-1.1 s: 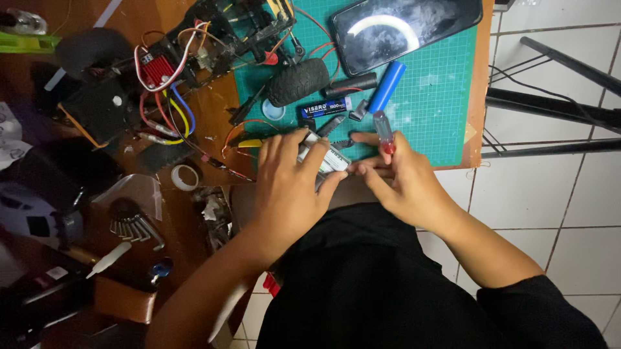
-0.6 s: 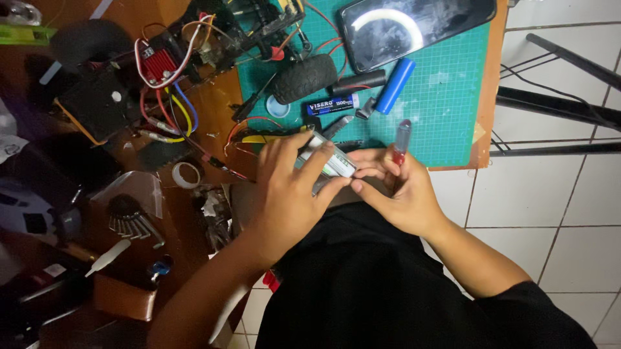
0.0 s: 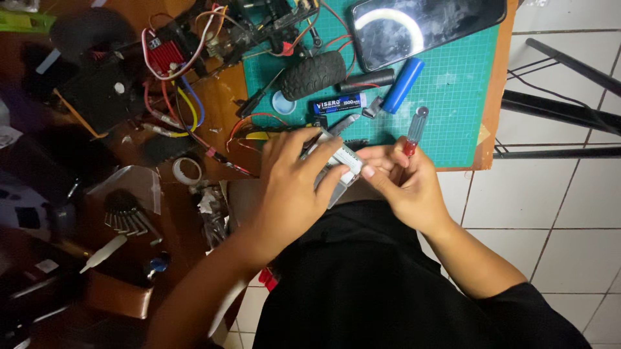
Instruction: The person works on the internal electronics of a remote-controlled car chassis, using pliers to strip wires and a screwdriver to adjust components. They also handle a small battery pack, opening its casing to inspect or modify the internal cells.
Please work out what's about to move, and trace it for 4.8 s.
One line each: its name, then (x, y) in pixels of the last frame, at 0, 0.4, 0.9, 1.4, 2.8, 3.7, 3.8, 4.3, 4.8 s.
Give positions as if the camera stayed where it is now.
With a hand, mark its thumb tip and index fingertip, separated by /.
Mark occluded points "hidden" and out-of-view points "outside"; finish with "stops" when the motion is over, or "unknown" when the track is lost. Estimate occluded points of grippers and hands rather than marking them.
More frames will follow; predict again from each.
screwdriver with clear and red handle: (410, 142) (422, 142) (439, 195) (425, 190) (399, 191) (403, 170) (403, 167) (395, 182) (402, 175)
left hand: (346, 169)/(339, 139) (343, 164)/(336, 136) (349, 163)/(344, 137) (347, 162)/(345, 138) (343, 159)/(344, 137) stops
right hand: (370, 168)/(397, 164) (416, 156)/(413, 158) (408, 175)/(405, 166) (392, 175)/(393, 169) (384, 181)/(378, 173) (382, 162)/(382, 170) (380, 161)/(384, 172) (376, 170)/(374, 168) (377, 167)/(373, 164)

